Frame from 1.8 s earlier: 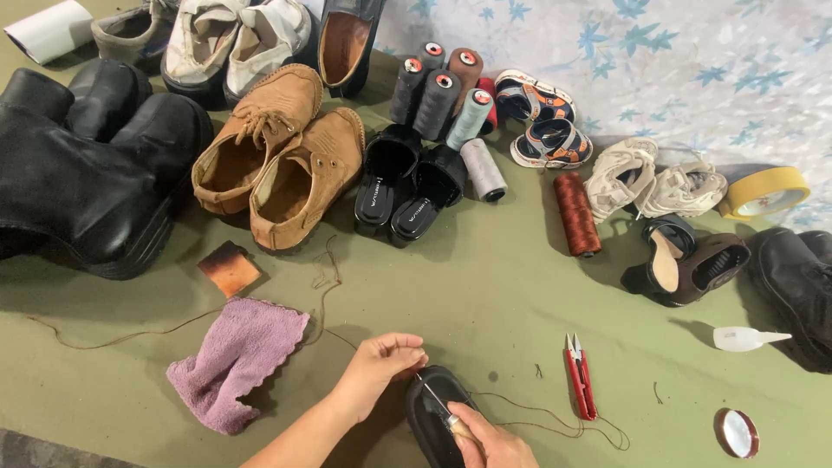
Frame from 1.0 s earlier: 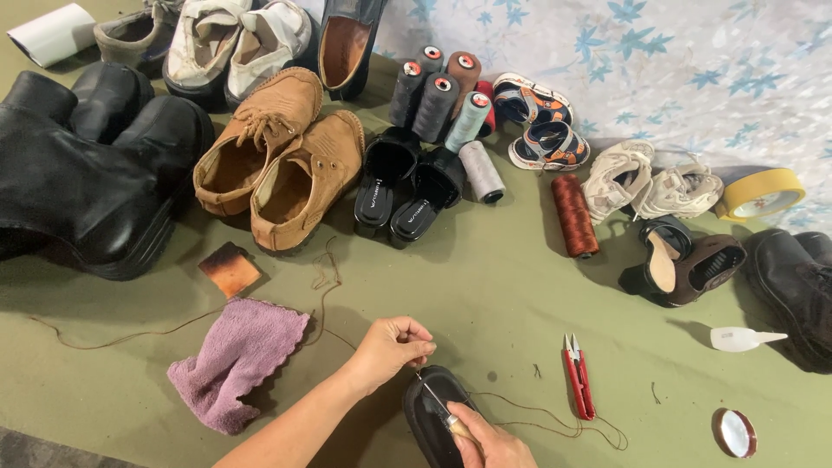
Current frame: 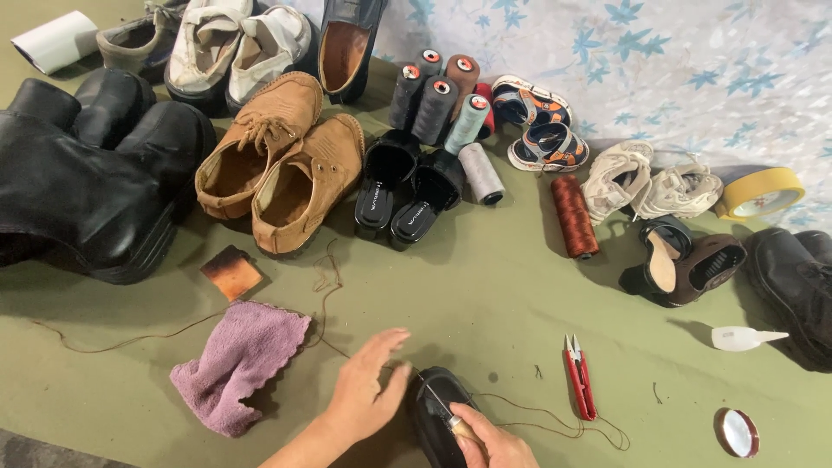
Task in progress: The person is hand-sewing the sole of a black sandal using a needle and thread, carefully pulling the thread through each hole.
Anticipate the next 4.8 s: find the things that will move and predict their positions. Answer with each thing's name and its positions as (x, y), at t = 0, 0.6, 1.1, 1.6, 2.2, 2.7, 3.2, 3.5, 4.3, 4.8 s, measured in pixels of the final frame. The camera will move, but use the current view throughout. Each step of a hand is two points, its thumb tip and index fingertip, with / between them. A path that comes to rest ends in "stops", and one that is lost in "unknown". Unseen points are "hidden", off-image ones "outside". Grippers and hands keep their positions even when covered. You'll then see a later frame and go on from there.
black slide sandal with red-trimmed strap: (439, 419) (439, 423) (442, 424) (455, 436) (460, 440) (460, 447) (461, 450) (467, 453) (473, 448) (494, 455)
wooden-handled sewing awl: (455, 421) (456, 423) (466, 426) (500, 436) (499, 442) (506, 444) (530, 467) outside (585, 438) (597, 420)
long brown thread: (343, 354) (354, 359) (356, 360) (357, 359) (354, 368) (357, 371) (357, 371) (359, 372) (352, 365) (356, 370)
left hand: (406, 368)/(409, 337) (420, 406)/(443, 384) (421, 405)/(438, 386) (427, 398)/(424, 361) (435, 385)/(436, 387) (432, 391)/(429, 399) (425, 399)/(446, 405) (428, 404)/(441, 422) (427, 392)/(415, 403) (431, 396)/(427, 407)
right hand: (463, 437)/(455, 406) (464, 437)/(447, 410) (472, 442)/(453, 420) (494, 449)/(482, 415) (492, 449)/(482, 414) (489, 449)/(480, 412) (498, 460)/(491, 423) (502, 463)/(492, 428) (544, 440)/(539, 406) (555, 414)/(559, 393)

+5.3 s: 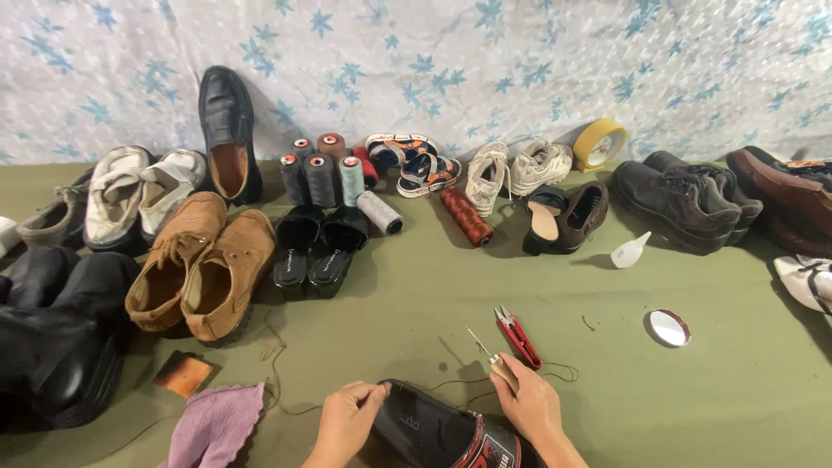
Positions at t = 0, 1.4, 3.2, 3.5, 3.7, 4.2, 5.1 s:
black slide sandal with red-trimmed strap: (449, 432) (435, 419) (445, 423) stops
long brown thread: (309, 409) (315, 405) (311, 364) (317, 367) (339, 375) (355, 381) (334, 397)
left hand: (383, 390)/(390, 401) (392, 400)/(384, 409) (282, 338)/(282, 340) (290, 347)/(291, 347) (325, 367)/(324, 364) (349, 391)/(350, 396) outside/(552, 462)

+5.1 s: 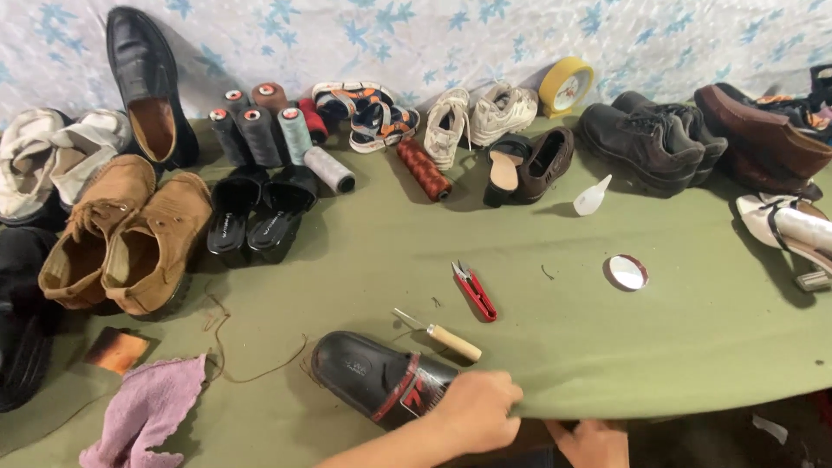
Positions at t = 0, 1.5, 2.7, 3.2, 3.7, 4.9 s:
long brown thread: (266, 373) (266, 373) (266, 373) (266, 373) (268, 351) (218, 296)
left hand: (514, 420)/(502, 412) (512, 377)/(488, 375) (521, 463)/(521, 455) (290, 365)/(295, 367) (314, 378)/(316, 381) unknown
right hand: (544, 416)/(573, 410) (530, 435)/(577, 394) unknown

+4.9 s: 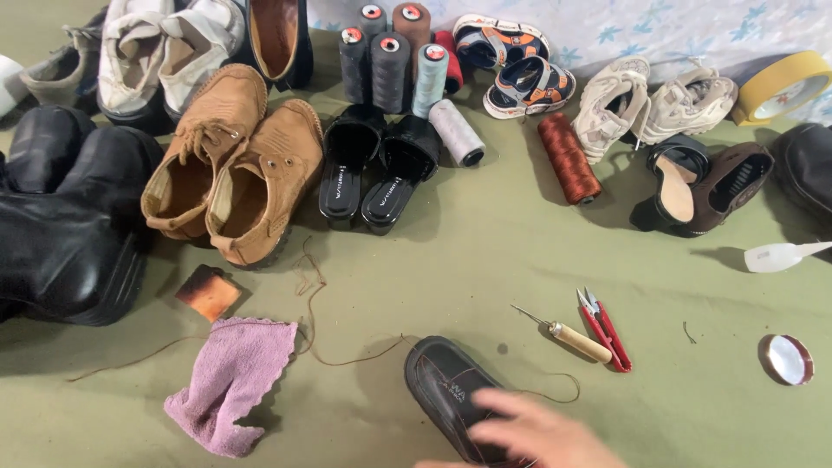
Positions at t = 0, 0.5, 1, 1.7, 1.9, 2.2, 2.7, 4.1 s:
long brown thread: (364, 359) (364, 359) (364, 359) (395, 306) (387, 306) (379, 288) (403, 308) (408, 290)

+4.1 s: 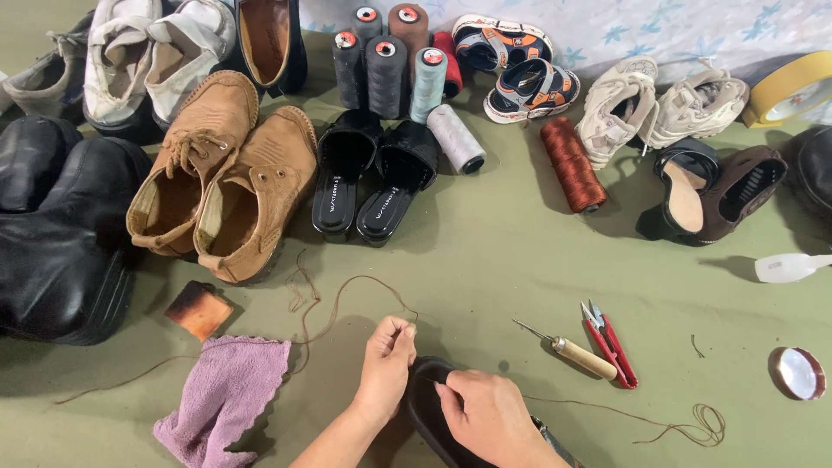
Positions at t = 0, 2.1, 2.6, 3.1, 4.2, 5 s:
black slide sandal with red-trimmed strap: (463, 421) (510, 456) (502, 443) (504, 456) (497, 453) (497, 453)
long brown thread: (408, 309) (386, 328) stops
left hand: (409, 330)/(406, 346) outside outside outside outside outside

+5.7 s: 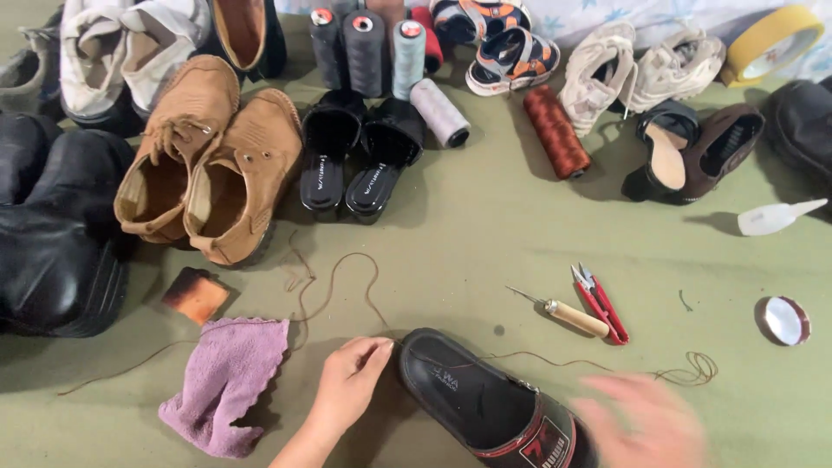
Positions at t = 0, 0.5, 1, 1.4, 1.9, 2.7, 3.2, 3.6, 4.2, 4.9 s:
black slide sandal with red-trimmed strap: (494, 403) (487, 402) (487, 404) (488, 411) (488, 411) (468, 390) (468, 388) (468, 386) (469, 386) (461, 379)
wooden-handled sewing awl: (568, 315) (568, 315) (568, 315) (568, 315) (562, 313) (477, 379) (463, 379) (463, 379) (463, 379) (454, 377)
left hand: (387, 348)/(397, 353) (403, 335)/(406, 344) (392, 332)/(396, 341) (378, 341)/(384, 350) (382, 386)/(377, 362) (415, 357)/(409, 334) (414, 357)/(414, 336) (415, 352)/(414, 342) stops
right hand: (591, 402)/(597, 382) (436, 375)/(439, 357) (442, 368)/(449, 374) (561, 360)/(560, 351) (557, 334)/(567, 306) (488, 396)/(476, 358) (475, 395)/(463, 360) (477, 392)/(463, 360) (474, 388)/(462, 359) (465, 384)/(449, 356)

